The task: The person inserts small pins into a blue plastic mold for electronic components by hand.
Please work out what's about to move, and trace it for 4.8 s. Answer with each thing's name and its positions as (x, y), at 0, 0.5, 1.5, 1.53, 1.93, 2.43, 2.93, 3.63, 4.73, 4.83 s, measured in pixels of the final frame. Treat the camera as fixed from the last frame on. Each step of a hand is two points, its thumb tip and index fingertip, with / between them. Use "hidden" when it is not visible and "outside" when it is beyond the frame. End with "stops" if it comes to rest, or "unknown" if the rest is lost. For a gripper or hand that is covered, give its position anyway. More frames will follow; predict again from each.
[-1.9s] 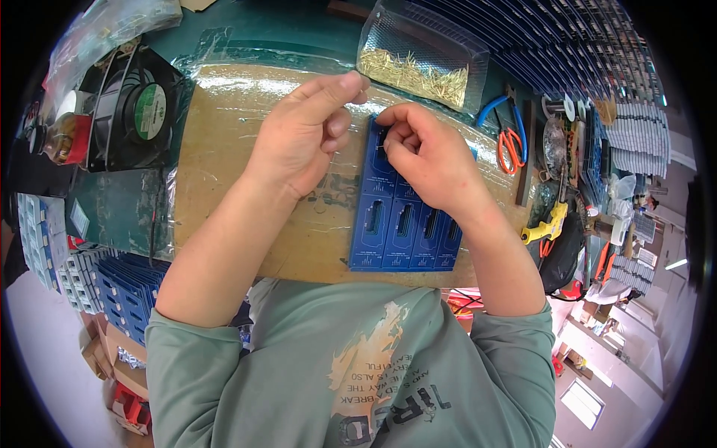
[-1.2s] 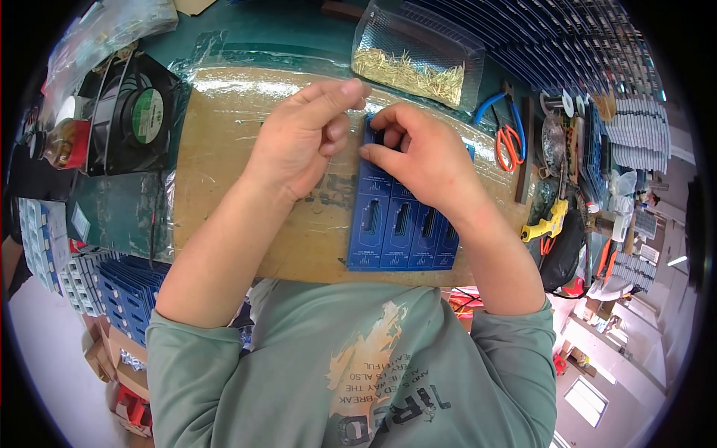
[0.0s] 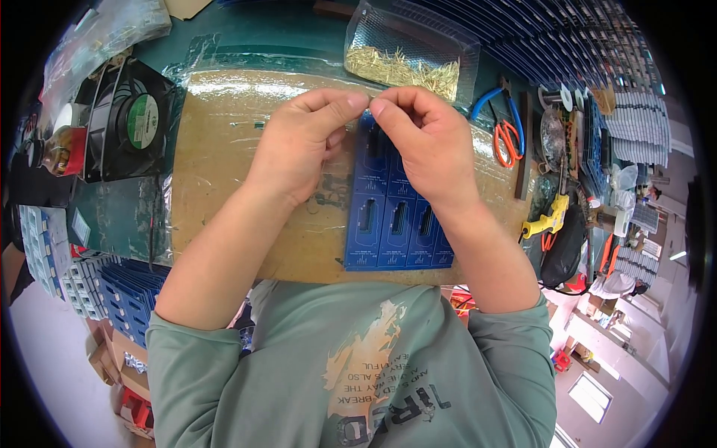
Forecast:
small brass pin: (370, 102) (374, 141) (366, 142) (365, 144) hidden hidden hidden hidden hidden hidden
small brass pin: hidden hidden hidden hidden (372, 103) (380, 113) (383, 194) (380, 211) (388, 249) (386, 251)
left hand: (359, 97)/(362, 105) (352, 88)/(354, 96) (353, 88)/(356, 95) (353, 87)/(356, 95) (362, 96)/(365, 105) (370, 104)/(368, 122) (359, 93)/(369, 100) (364, 100)/(367, 105) (355, 92)/(362, 100) (356, 91)/(361, 102)
right hand: (375, 105)/(374, 106) (383, 135)/(386, 139) (373, 151)/(379, 149) (372, 151)/(379, 148) (382, 131)/(387, 121) (385, 127)/(391, 118) (397, 194)/(402, 191) (391, 215)/(396, 210) (397, 254)/(402, 249) (397, 256)/(402, 251)

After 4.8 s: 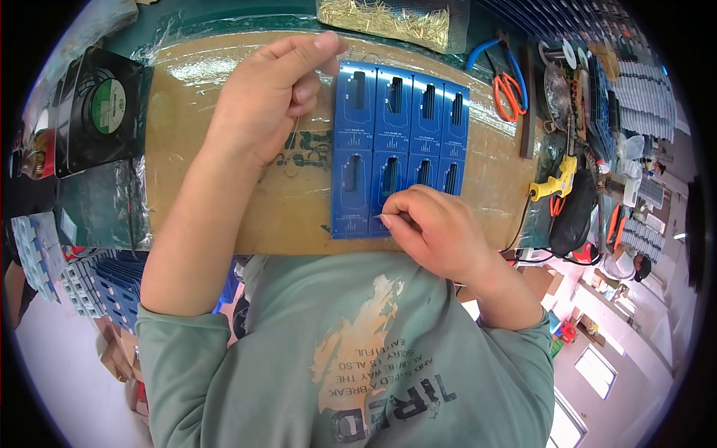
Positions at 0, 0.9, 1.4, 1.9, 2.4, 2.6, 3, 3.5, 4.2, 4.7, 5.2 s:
small brass pin: (378, 216) (408, 186) (411, 176) (412, 175) (413, 173) (414, 167) (406, 144) (357, 156) (352, 164) hidden hidden
left hand: (327, 38)/(336, 52) (327, 41)/(337, 50) (325, 44)/(335, 53) (322, 43)/(332, 52) (322, 44)/(330, 56) (323, 46)/(331, 56) (326, 47)/(332, 59) (337, 47)/(325, 66) (339, 50)/(337, 66) (357, 71)/(358, 67) (372, 97)/(366, 97)
right hand: (391, 221)/(395, 215) (417, 191)/(421, 187) (420, 181)/(424, 177) (420, 182)/(425, 176) (423, 177)/(425, 171) (424, 173)/(427, 168) (413, 154)/(418, 149) (370, 158)/(374, 149) (363, 166)/(368, 161) (376, 172)/(368, 161) (378, 94)/(381, 79)

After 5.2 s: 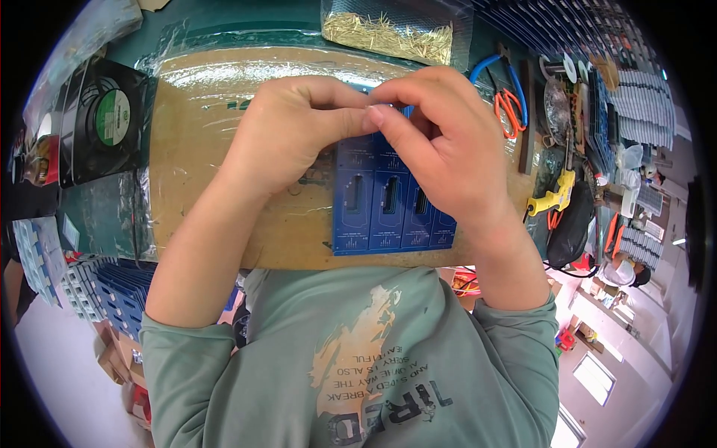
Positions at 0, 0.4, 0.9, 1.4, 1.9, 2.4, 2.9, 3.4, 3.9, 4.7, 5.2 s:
small brass pin: (369, 108) (383, 111) (349, 184) (347, 187) hidden hidden hidden hidden hidden hidden hidden
small brass pin: hidden hidden hidden hidden (375, 115) (392, 145) (359, 196) (352, 188) (353, 186) (352, 185) hidden
left hand: (375, 117)/(368, 116) (367, 110)/(363, 107) (367, 94)/(362, 94) (365, 100)/(361, 99) (378, 127)/(364, 117) (365, 115)/(358, 111) (366, 109)/(357, 104) (367, 108)/(358, 104) (365, 111)/(357, 105) (366, 109)/(358, 103) (369, 109)/(363, 104)
right hand: (382, 115)/(384, 100) (393, 113)/(400, 104) (359, 182)/(362, 174) (361, 192)/(362, 184) (386, 123)/(389, 112) (397, 137)/(398, 134) (371, 198)/(358, 187) (368, 187)/(353, 171) (367, 184)/(357, 174) (364, 189)/(369, 182) (359, 188)/(366, 181)

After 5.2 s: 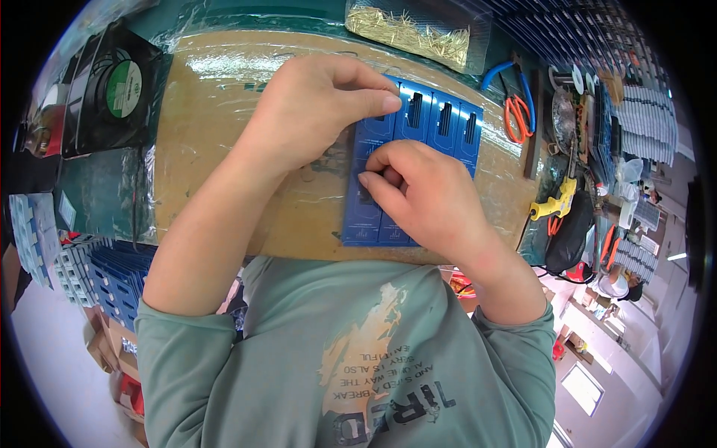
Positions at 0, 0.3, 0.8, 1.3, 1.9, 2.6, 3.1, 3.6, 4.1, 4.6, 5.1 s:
small brass pin: hidden hidden hidden (393, 93) (403, 102) (407, 120) (370, 188) (364, 190) (359, 193) hidden hidden
small brass pin: hidden hidden hidden hidden hidden (396, 97) (394, 89) (393, 90) (394, 91) (404, 112) (412, 111)
left hand: (391, 101)/(384, 96) (391, 104)/(384, 99) (381, 80)/(393, 102) (381, 79)/(387, 103) (397, 91)/(392, 103) (386, 84)/(383, 97) (381, 79)/(382, 89) (383, 81)/(382, 90) (384, 80)/(384, 90) (393, 96)/(387, 110) (399, 105)/(391, 117)
right hand: (373, 180)/(381, 173) (375, 178)/(383, 168) (394, 120)/(408, 100) (393, 106)/(402, 101) (401, 116)/(415, 107) (414, 133)/(426, 127) (383, 191)/(385, 185) (379, 195)/(381, 191) (372, 198)/(376, 193) (406, 130)/(421, 115) (415, 126)/(423, 114)

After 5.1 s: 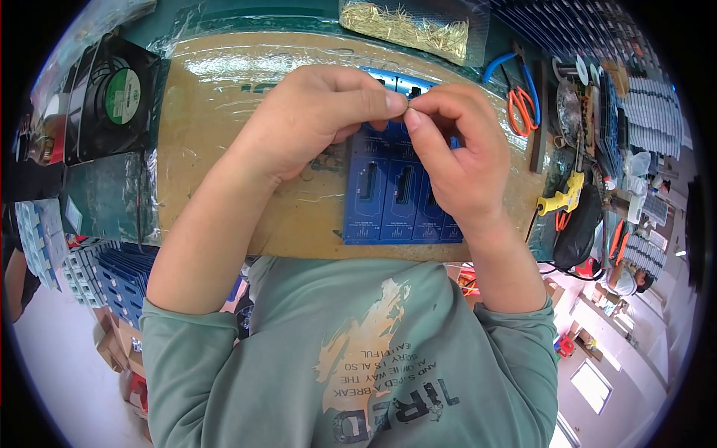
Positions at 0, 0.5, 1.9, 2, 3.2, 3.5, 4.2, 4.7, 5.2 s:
small brass pin: (408, 106) (367, 188) hidden hidden hidden hidden hidden hidden hidden
small brass pin: hidden hidden hidden hidden (383, 180) (392, 194) (409, 204) (400, 194) (399, 194)
left hand: (394, 101)/(388, 114) (382, 74)/(386, 89) (389, 80)/(396, 103) (393, 86)/(397, 109) (377, 57)/(391, 88) (373, 57)/(385, 84) unknown
right hand: (412, 121)/(420, 109) (380, 191)/(371, 180) (392, 134)/(406, 102) (401, 122)/(415, 88) (403, 181)/(407, 174) (404, 202)/(405, 193) (415, 203)/(418, 193) (416, 196)/(402, 183) (412, 194)/(399, 181)

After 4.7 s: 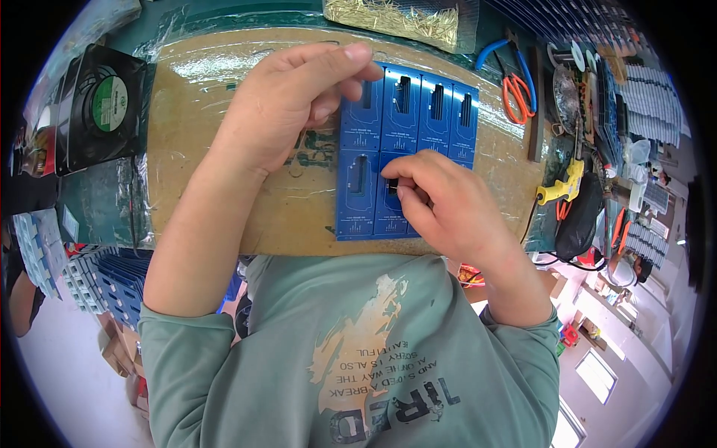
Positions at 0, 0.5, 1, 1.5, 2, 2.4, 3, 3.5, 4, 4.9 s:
small brass pin: (393, 187) (392, 187) (379, 183) hidden hidden hidden hidden hidden hidden hidden
small bunch of brass pins: hidden hidden hidden hidden hidden hidden (402, 93) (413, 117) (413, 119) (414, 89)
right hand: (410, 189)/(394, 175) (406, 187)/(391, 174) (388, 190)/(382, 179) (380, 190)/(389, 178) (374, 174)/(385, 166) (399, 149)/(407, 143) (457, 123)/(455, 99) (430, 126)/(431, 107) (425, 127)/(422, 115) (413, 174)/(397, 163)

